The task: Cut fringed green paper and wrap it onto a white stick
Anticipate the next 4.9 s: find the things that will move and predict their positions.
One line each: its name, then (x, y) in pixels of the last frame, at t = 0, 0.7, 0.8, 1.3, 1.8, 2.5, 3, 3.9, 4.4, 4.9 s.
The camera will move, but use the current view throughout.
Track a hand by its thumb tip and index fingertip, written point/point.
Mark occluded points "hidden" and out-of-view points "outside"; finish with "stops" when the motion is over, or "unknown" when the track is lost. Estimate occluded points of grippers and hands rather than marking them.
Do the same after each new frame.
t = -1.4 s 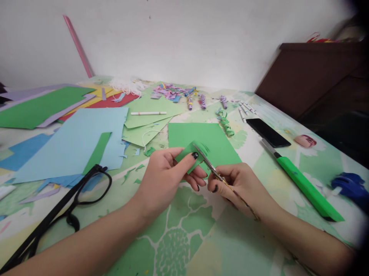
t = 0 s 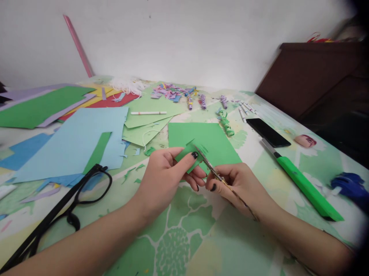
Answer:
right hand: (199, 188)/(211, 195) (200, 189)/(211, 195) (203, 187)/(208, 194) (202, 190)/(208, 194) (199, 190)/(211, 196) (198, 189)/(220, 195) (205, 185)/(210, 194) (199, 188)/(218, 195) (197, 188)/(215, 196) (203, 186)/(207, 194)

